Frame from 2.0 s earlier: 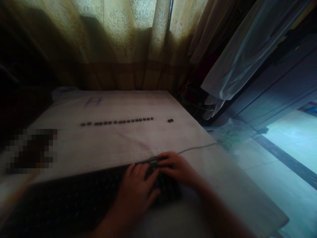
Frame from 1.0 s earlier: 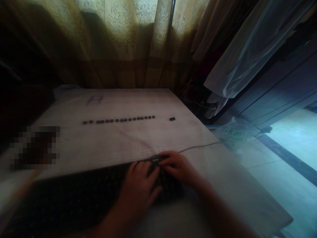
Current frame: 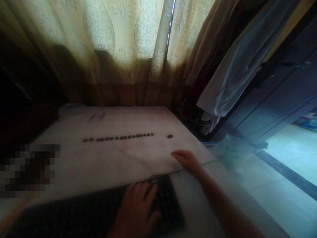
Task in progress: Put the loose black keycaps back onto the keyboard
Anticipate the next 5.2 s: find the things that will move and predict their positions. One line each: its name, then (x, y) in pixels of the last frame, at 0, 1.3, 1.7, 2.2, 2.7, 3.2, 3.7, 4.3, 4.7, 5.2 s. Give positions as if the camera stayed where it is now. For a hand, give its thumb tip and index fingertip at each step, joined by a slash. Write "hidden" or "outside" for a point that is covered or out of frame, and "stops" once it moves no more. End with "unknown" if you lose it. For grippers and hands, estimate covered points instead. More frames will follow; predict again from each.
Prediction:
black keycap: (168, 137) (168, 166) (165, 185) stops
left hand: (152, 207)/(157, 188) (151, 205)/(156, 188) (156, 208)/(161, 190) (162, 209)/(165, 190) (163, 209)/(164, 188) (161, 210)/(164, 188) (161, 209)/(164, 190) (160, 210)/(164, 189) (163, 207)/(165, 189) (163, 208)/(164, 191)
right hand: (174, 154)/(170, 154) (169, 167)/(165, 164) (169, 189)/(161, 185) (168, 188)/(161, 182) (166, 187)/(162, 184) (166, 189)/(162, 185) (166, 189)/(162, 187) (166, 188)/(161, 185) stops

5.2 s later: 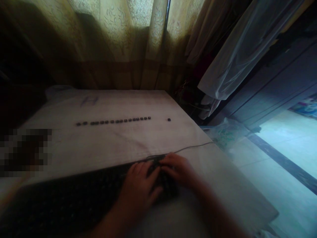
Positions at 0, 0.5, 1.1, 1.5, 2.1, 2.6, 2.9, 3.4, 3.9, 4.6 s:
black keycap: (169, 120) (169, 120) (169, 120) (169, 120) (169, 120) (169, 120) (169, 120) (168, 119) (169, 120) (168, 162)
right hand: (163, 166)/(158, 164) (163, 164)/(160, 161) (163, 167)/(158, 164) (164, 165)/(159, 164) (164, 167)/(158, 165) (171, 153)/(166, 153) (174, 132)/(169, 129) (169, 122)/(168, 119) (169, 123)/(167, 122) (169, 166)/(165, 163)

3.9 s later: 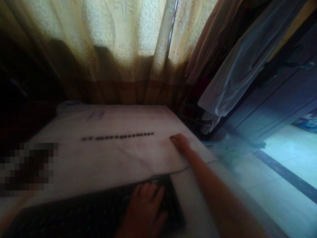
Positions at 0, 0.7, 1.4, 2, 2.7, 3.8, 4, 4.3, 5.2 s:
black keycap: (172, 137) (174, 184) (173, 184) (172, 185) (173, 188) hidden hidden hidden hidden
black computer keyboard: (104, 217) (104, 217) (104, 217) (104, 217) (104, 217) (99, 235) (108, 234) (115, 224) (123, 199)
left hand: (160, 209)/(164, 190) (161, 208)/(167, 193) (167, 208)/(170, 189) (165, 206)/(171, 187) (165, 206)/(169, 189) outside/(90, 199) outside/(72, 207) outside/(74, 203) (72, 165)/(74, 157)
right hand: (172, 139)/(171, 138) (175, 188)/(170, 184) (174, 187)/(172, 189) (173, 185)/(173, 189) (174, 187)/(168, 184) (172, 179)/(168, 174) (171, 178)/(167, 174) (171, 175)/(168, 171) (137, 166)/(135, 162)

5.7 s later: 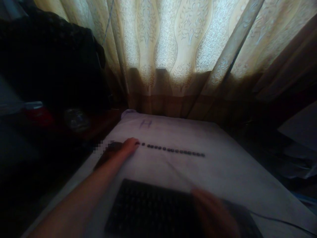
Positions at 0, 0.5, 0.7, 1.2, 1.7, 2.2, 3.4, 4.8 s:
black keycap: (138, 154) (136, 172) (135, 183) (134, 192) (136, 185) (126, 181) (126, 183) hidden
right hand: (198, 204)/(191, 194) (167, 189)/(159, 182) (145, 187)/(138, 181) (136, 191)/(129, 188) (139, 188)/(135, 187) (130, 185)/(127, 185) (128, 185)/(125, 187) (143, 145)/(143, 146)

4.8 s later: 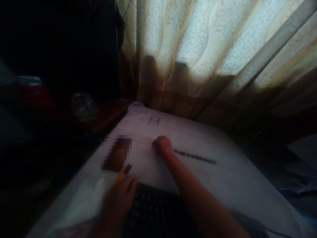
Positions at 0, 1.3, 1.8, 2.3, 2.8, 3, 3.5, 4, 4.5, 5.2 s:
black keycap: (154, 143) (153, 191) (154, 190) (155, 193) (154, 192) (158, 187) (151, 189) stops
left hand: (133, 180)/(138, 179) (149, 191)/(151, 189) (148, 192)/(149, 190) (151, 195)/(153, 190) (148, 192)/(151, 189) (142, 184)/(144, 179) (142, 186)/(144, 176) (144, 187)/(145, 174) (144, 186)/(146, 173) (144, 186)/(147, 170)
right hand: (155, 143)/(153, 144) (156, 195)/(154, 192) (157, 194)/(154, 193) (157, 193)/(155, 195) (157, 197)/(153, 194) (160, 191)/(157, 188) (154, 192)/(151, 190) (154, 189)/(153, 193) (154, 190)/(152, 192) (154, 189)/(153, 195)

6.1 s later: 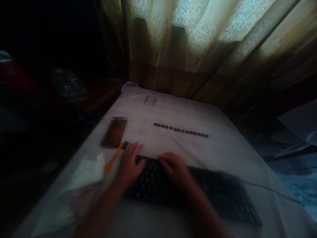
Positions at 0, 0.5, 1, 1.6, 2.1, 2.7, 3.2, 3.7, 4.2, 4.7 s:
black keycap: (155, 124) (155, 124) (155, 124) (155, 123) (152, 160) (151, 160) (152, 160) hidden hidden hidden
left hand: (140, 159)/(142, 146) (136, 153)/(139, 146) (135, 152)/(139, 147) (136, 152)/(140, 148) (141, 157)/(142, 156) (145, 161)/(145, 149) (145, 159)/(145, 145) (145, 158)/(145, 146) (138, 152)/(142, 149) (138, 153)/(142, 149)
right hand: (161, 160)/(155, 158) (167, 141)/(162, 140) (158, 124)/(157, 122) (155, 124)/(155, 125) (155, 163)/(152, 163) (153, 161)/(153, 162) (154, 161)/(153, 165) (166, 153)/(162, 153) (166, 128)/(164, 127) (159, 125)/(158, 125)

